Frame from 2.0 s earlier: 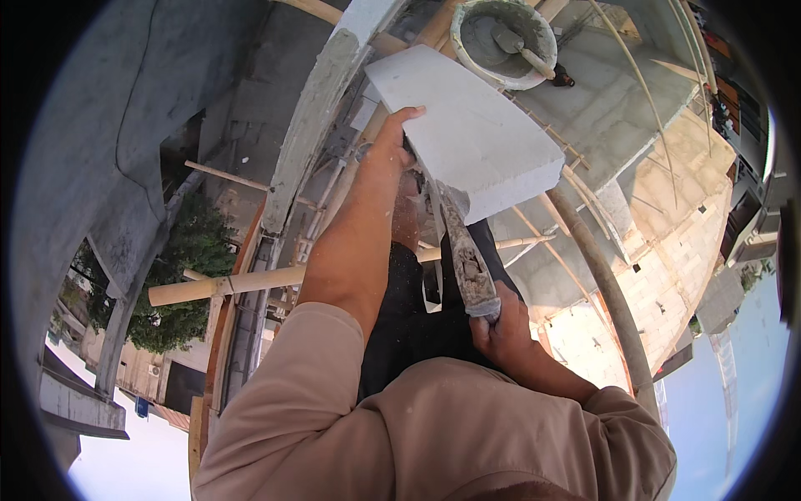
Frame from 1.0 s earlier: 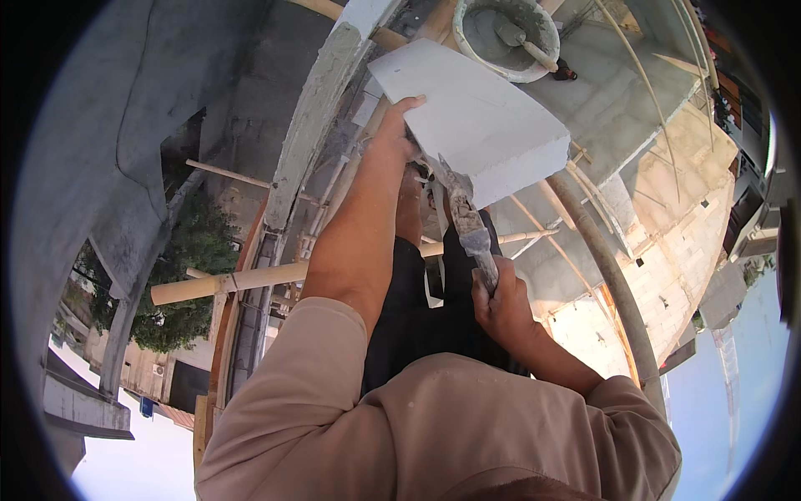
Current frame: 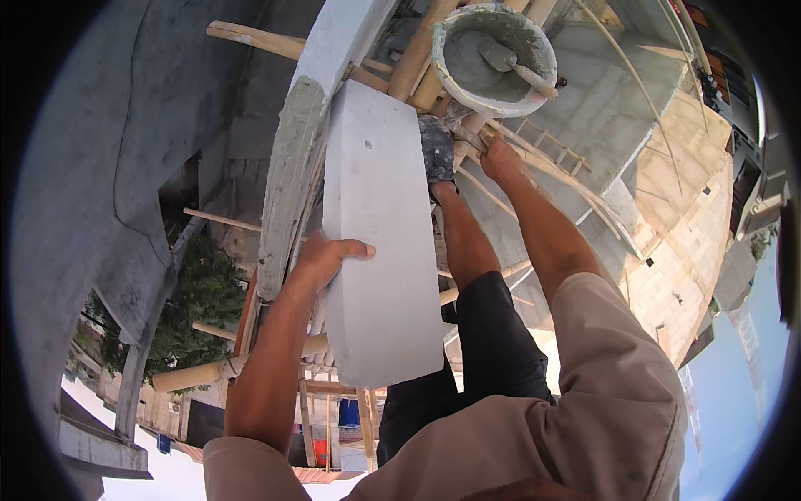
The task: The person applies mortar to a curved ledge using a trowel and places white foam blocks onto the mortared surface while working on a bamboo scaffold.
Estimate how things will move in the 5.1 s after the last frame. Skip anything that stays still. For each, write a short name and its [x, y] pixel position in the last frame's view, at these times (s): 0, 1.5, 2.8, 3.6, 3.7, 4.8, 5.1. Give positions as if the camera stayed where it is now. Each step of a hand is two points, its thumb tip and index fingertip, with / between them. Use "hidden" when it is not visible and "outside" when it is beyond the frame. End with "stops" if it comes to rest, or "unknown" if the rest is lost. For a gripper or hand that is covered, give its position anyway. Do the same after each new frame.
white foam block: [382, 232] [297, 318] [256, 246] [253, 249] [256, 264] [261, 231] [270, 200]
left hand: [368, 252]/[356, 234] [320, 357]/[264, 334] [273, 281]/[240, 270] [273, 305]/[232, 298] [273, 317]/[238, 308] [276, 314]/[236, 301] [272, 311]/[231, 287]
right hand: [479, 154]/[484, 136] [383, 241]/[236, 278] [283, 201]/[226, 220] [293, 190]/[220, 204] [296, 183]/[220, 196] [307, 128]/[237, 113] [289, 66]/[253, 28]

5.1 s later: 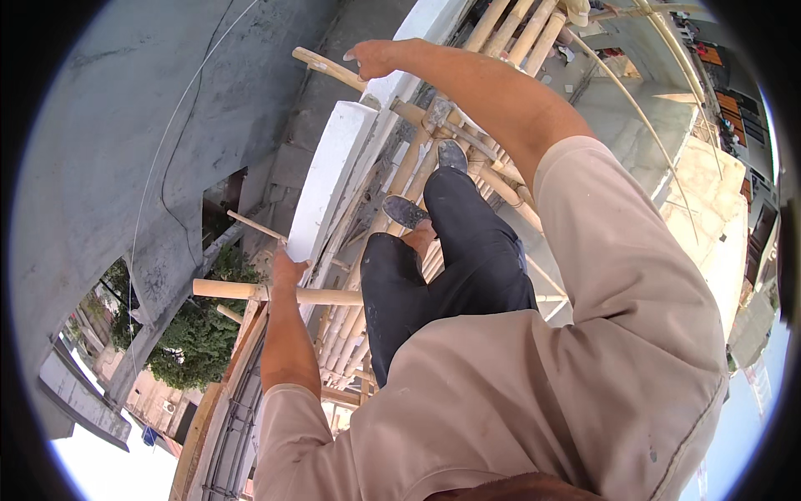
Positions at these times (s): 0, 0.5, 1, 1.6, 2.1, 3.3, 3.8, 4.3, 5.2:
white foam block: [328, 179] [324, 181] [322, 185] [329, 174] [326, 176] [335, 173] [334, 200] [330, 212] [329, 213]
metal hatchet: hidden hidden hidden hidden [465, 137] [444, 156] [450, 127] [286, 174] [286, 198]
left hand: [308, 263]/[281, 238] [314, 246]/[290, 218] [315, 244]/[291, 223] [318, 244]/[294, 221] [294, 184]/[293, 194] [308, 187]/[291, 194] [313, 231]/[329, 246] [322, 223]/[342, 220] [322, 225]/[337, 220]
right hand: [364, 86]/[345, 61] [364, 126]/[320, 113] [349, 122]/[329, 113] [372, 120]/[339, 109] [470, 169]/[473, 165] [450, 173]/[458, 162] [464, 157]/[469, 135] [301, 158]/[299, 153] [293, 174]/[299, 174]

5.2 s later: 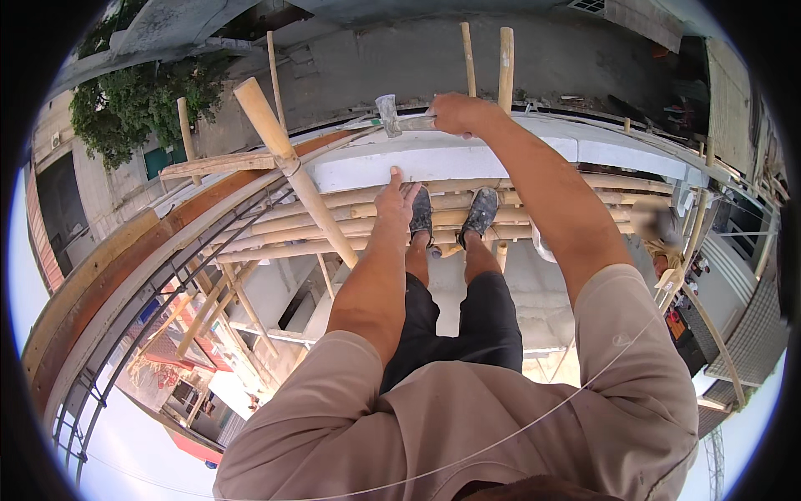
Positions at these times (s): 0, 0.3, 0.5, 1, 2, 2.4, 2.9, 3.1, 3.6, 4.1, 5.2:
white foam block: [407, 163] [428, 157] [434, 154] [429, 156] [432, 155] [443, 156] [433, 147] [441, 146] [441, 147] [424, 144] [456, 142]
metal hatchet: [413, 123] [511, 110] [531, 128] [595, 200] [442, 194] [461, 200] [484, 183] [500, 180] [509, 194] [489, 198] [511, 203]
left hand: [395, 166]/[401, 171] [394, 166]/[397, 173] [396, 164]/[399, 171] [391, 162]/[397, 169] [369, 166]/[375, 172] [385, 167]/[362, 158] [399, 171]/[387, 133] [397, 173]/[387, 132] [393, 173]/[384, 133] [388, 155]/[373, 127] [377, 279]/[374, 270]
right hand: [449, 121]/[444, 123] [539, 124]/[532, 121] [554, 138]/[555, 139] [577, 205]/[576, 203] [462, 217]/[477, 210] [465, 228]/[478, 226] [475, 217]/[485, 220] [487, 210]/[492, 214] [498, 219]/[509, 220] [478, 231]/[483, 232] [496, 224]/[507, 218]

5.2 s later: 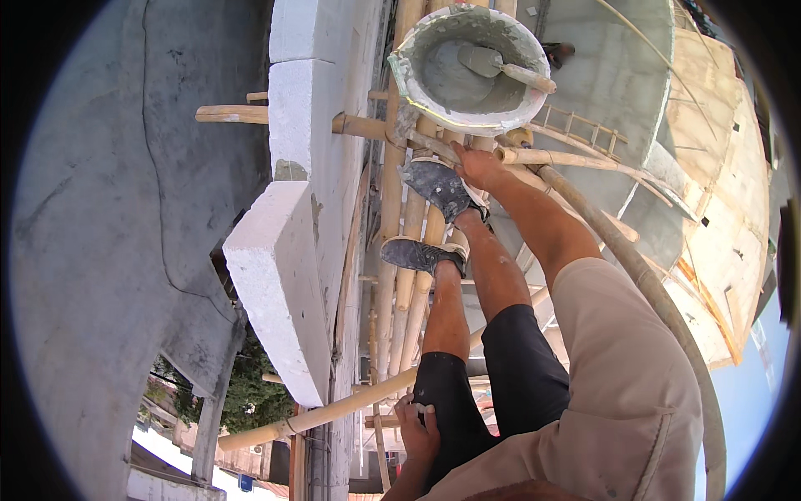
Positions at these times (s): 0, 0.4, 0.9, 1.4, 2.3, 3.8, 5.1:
metal hatchet: [429, 143] [395, 106] stops
white mortar bucket: [471, 69] [471, 69] [471, 69] [475, 72] [407, 203] [413, 205] [400, 236]
pointed trowel: [501, 68] [501, 68] [497, 60] [502, 74] [340, 100] [461, 190] [323, 56]
left hand: [426, 405]/[418, 399] [437, 392]/[428, 380] [473, 175]/[435, 166] [457, 121]/[449, 117] [401, 253]/[393, 238] [406, 253]/[398, 239] [393, 285]/[383, 267]
right hand: [462, 165]/[460, 141] [477, 150]/[475, 134] [512, 77]/[513, 73] [515, 95]/[518, 93] [411, 129]/[406, 106] [493, 211]/[494, 195] [334, 88]/[342, 90]

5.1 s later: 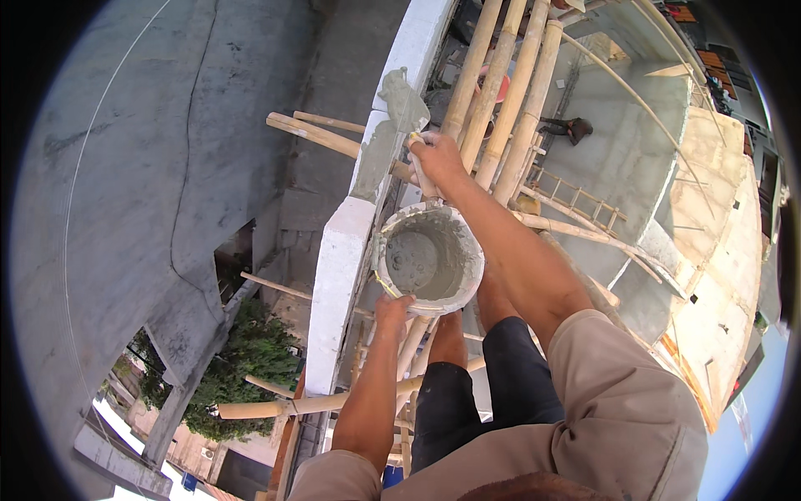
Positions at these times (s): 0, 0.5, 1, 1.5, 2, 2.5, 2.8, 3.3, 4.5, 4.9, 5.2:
white mortar bucket: [428, 258] [433, 266] [438, 250] [449, 222] [485, 193] [451, 220] [442, 260] [447, 286] [446, 296] stops
pointed trowel: [408, 115] [433, 86] [415, 112] [487, 211] [469, 218] [485, 115] [447, 29] [451, 52] [460, 10] [415, 98] [403, 158]
left hand: [412, 297]/[405, 283] [416, 309]/[407, 297] [422, 296]/[415, 285] [438, 268]/[430, 255] [448, 236]/[447, 225] [436, 266]/[429, 253] [424, 307]/[414, 292] [435, 339]/[425, 325] [436, 351]/[428, 337] stops
right hand: [412, 142]/[413, 143] [453, 107]/[459, 101] [437, 124]/[438, 130] [512, 227]/[514, 222] [487, 237]/[488, 228] [493, 152]/[487, 153] [437, 49]/[439, 53] [467, 60]/[471, 70] [470, 27]/[474, 30] [446, 104]/[448, 114] [429, 169]/[435, 165]

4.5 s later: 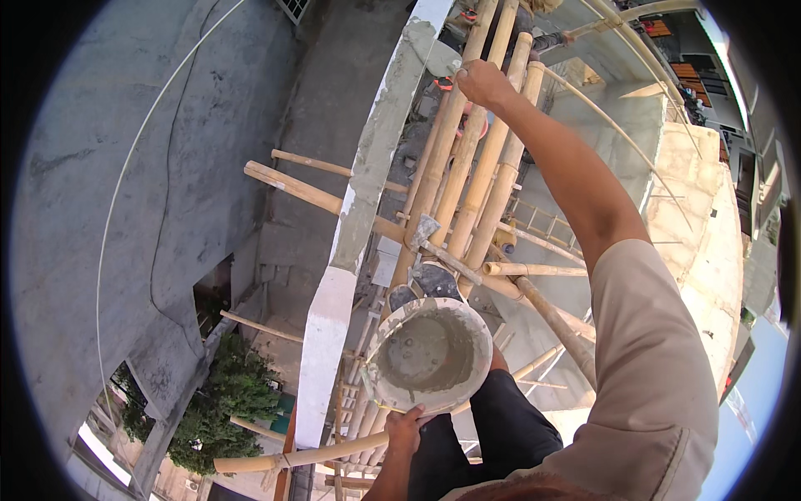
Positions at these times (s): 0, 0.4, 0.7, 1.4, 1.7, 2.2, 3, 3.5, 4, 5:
white mortar bucket: [428, 356] [426, 357] [426, 356] [426, 356] [426, 355] [431, 323] [473, 254] [421, 298] [418, 344] [426, 344]
pointed trowel: [444, 61] [396, 164] [383, 227] [385, 235] [367, 185] [486, 259] [460, 277] [468, 186] [431, 61] [408, 157]
left hand: [420, 409]/[411, 394] [420, 407]/[412, 392] [418, 407]/[411, 393] [420, 405]/[412, 393] [422, 405]/[414, 391] [422, 370]/[413, 356] [438, 293]/[434, 280] [407, 347]/[398, 331] [407, 393]/[398, 378] [416, 394]/[410, 380]
right hand: [454, 81]/[457, 83] [427, 172]/[429, 180] [410, 240]/[415, 233] [406, 262]/[412, 254] [393, 210]/[398, 204] [510, 301]/[514, 292] [484, 298]/[484, 304] [479, 227]/[470, 232] [424, 86]/[430, 87] [433, 200]/[433, 180]

